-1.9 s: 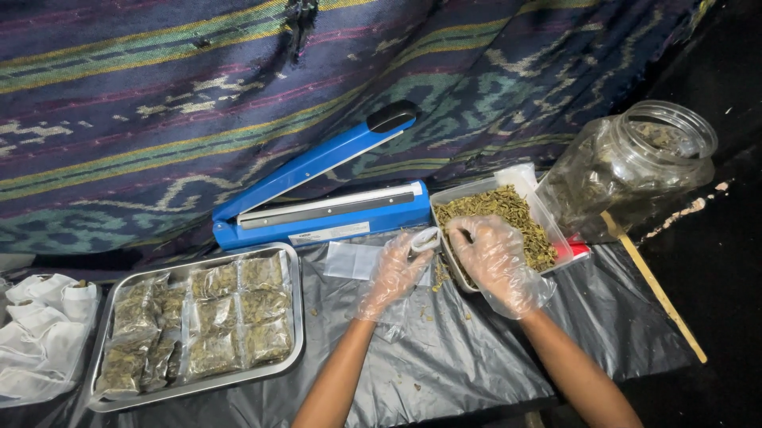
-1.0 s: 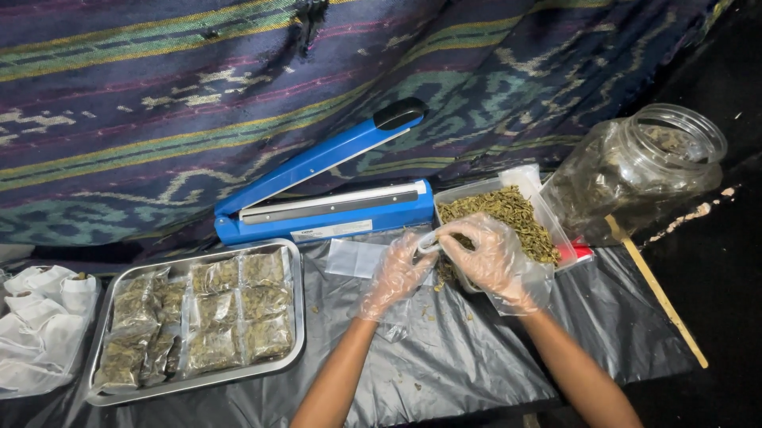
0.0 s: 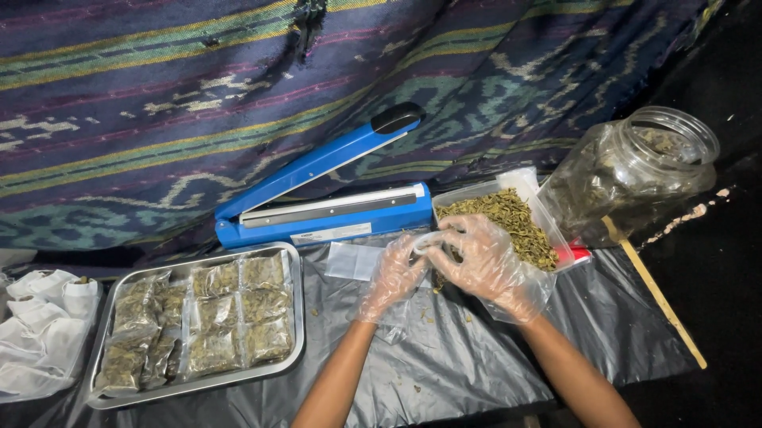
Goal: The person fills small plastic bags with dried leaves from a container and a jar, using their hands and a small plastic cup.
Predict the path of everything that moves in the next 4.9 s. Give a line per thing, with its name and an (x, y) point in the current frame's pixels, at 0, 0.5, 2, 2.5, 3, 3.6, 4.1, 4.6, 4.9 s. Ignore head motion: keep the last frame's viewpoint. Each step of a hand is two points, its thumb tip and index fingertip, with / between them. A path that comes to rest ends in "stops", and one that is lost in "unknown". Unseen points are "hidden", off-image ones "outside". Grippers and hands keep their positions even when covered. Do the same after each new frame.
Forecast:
right hand: (433, 245)/(435, 243) (463, 246)/(464, 240) (453, 230)/(444, 222) (453, 244)/(453, 238) (453, 237)/(451, 233) (440, 237)/(441, 231) (432, 246)/(427, 238) (456, 233)/(450, 224) (445, 242)/(442, 234)

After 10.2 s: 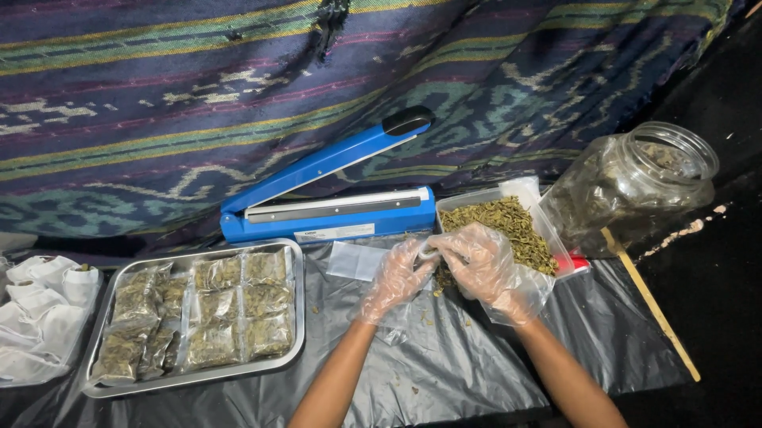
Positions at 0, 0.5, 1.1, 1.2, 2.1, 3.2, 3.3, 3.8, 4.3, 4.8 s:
left hand: (440, 259)/(433, 248) (440, 253)/(432, 241) (426, 250)/(428, 245) (424, 252)/(423, 246) (418, 248)/(417, 250) (422, 252)/(421, 251) (422, 253)/(422, 252) (420, 253)/(417, 254) (421, 251)/(419, 251) (439, 272)/(440, 250)
right hand: (442, 247)/(432, 246) (436, 253)/(432, 247) (446, 253)/(442, 254) (447, 255)/(444, 259) (430, 255)/(433, 248) (438, 256)/(429, 248) (439, 258)/(433, 251) (441, 260)/(438, 259) (436, 261)/(434, 255) (434, 261)/(432, 250)

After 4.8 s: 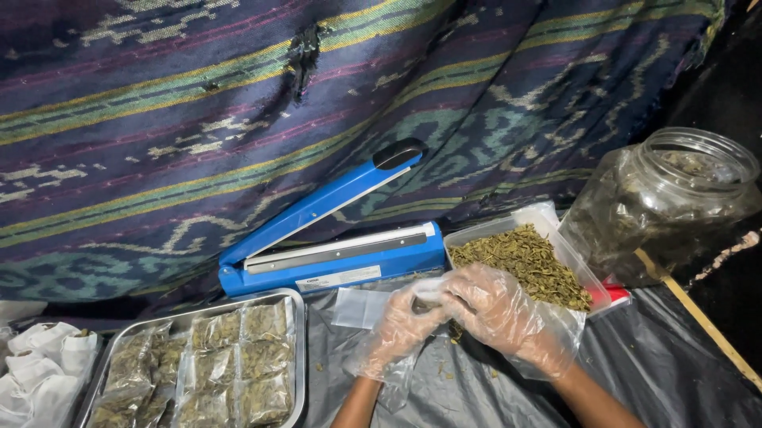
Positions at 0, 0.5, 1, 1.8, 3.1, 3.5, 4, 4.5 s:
small translucent white bag: (429, 292) (431, 309) (431, 312) (431, 299) (438, 321) (438, 324) (435, 306) (437, 305)
left hand: (451, 310)/(450, 285) (448, 312)/(446, 301) (455, 314)/(441, 325) (442, 303)/(426, 297) (431, 298)/(436, 304) (432, 305)/(422, 314) (418, 307)/(420, 306) (430, 296)/(426, 290)
right hand: (442, 297)/(439, 285) (432, 314)/(424, 293) (438, 308)/(434, 306) (439, 301)/(441, 286) (438, 306)/(433, 304) (443, 308)/(453, 312) (447, 304)/(451, 307) (447, 302)/(452, 307)

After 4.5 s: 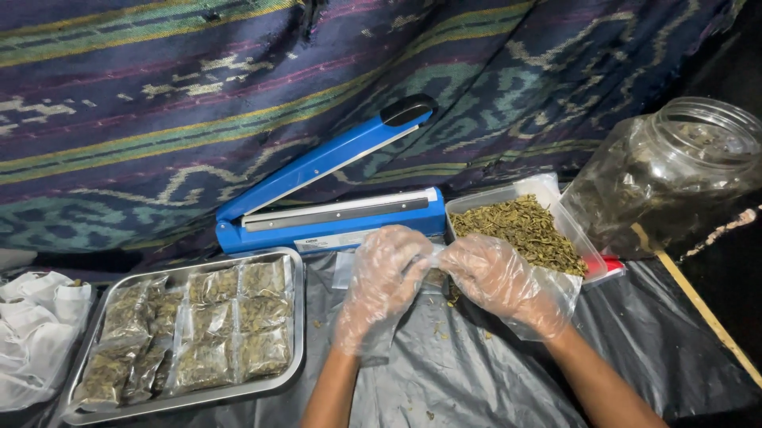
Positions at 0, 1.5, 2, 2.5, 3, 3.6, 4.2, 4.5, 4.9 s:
left hand: (428, 259)/(425, 252) (453, 287)/(448, 267) (461, 288)/(448, 265) (462, 283)/(448, 261) (458, 278)/(443, 263) (454, 284)/(442, 269) (460, 272)/(445, 271) (454, 282)/(441, 273) (462, 276)/(448, 258)
right hand: (445, 264)/(449, 270) (561, 255)/(535, 233) (531, 227)/(528, 221) (489, 221)/(485, 219) (484, 223)/(476, 215) (466, 255)/(444, 242) (449, 263)/(429, 259) (442, 268)/(440, 273) (471, 232)/(465, 223)

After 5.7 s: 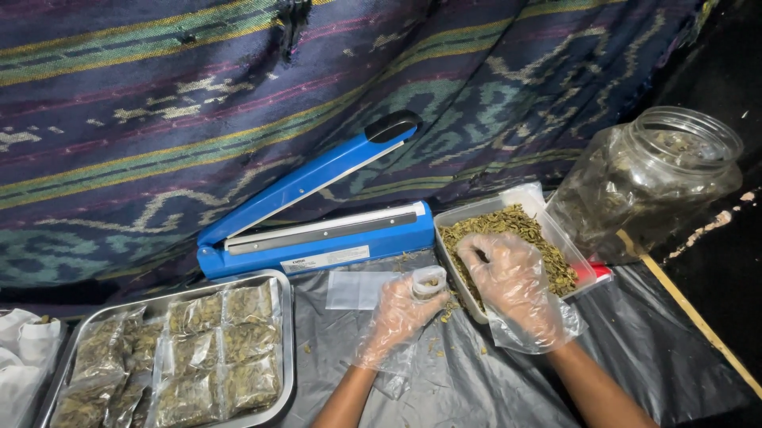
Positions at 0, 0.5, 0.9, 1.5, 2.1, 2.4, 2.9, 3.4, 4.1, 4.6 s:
right hand: (464, 250)/(461, 250) (453, 254)/(450, 245) (442, 274)/(431, 270) (456, 263)/(454, 256) (460, 251)/(458, 247) (447, 267)/(441, 267) (464, 252)/(455, 245) (461, 263)/(455, 259) (445, 267)/(440, 267) (462, 249)/(477, 256)

